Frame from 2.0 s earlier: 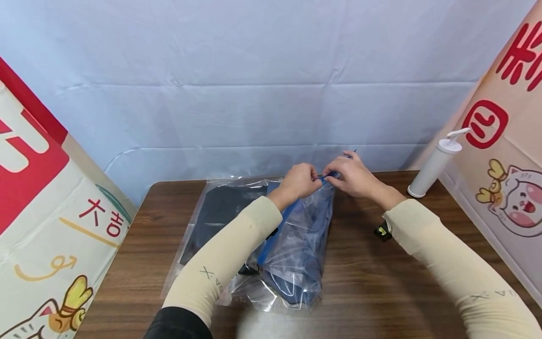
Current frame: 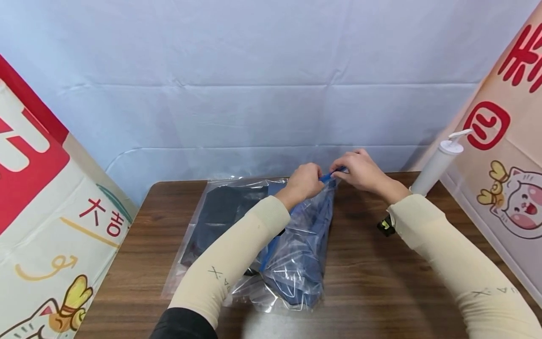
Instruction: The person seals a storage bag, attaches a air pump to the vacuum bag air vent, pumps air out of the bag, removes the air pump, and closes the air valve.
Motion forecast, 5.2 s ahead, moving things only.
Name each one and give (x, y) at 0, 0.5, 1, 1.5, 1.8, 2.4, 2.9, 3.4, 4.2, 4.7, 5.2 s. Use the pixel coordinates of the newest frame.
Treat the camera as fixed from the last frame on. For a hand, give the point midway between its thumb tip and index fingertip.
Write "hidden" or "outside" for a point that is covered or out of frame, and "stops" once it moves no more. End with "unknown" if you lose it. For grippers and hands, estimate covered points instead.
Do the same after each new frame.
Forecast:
left hand: (327, 183) (329, 180) (328, 181) (331, 178) (331, 178) (330, 180) (334, 177) stops

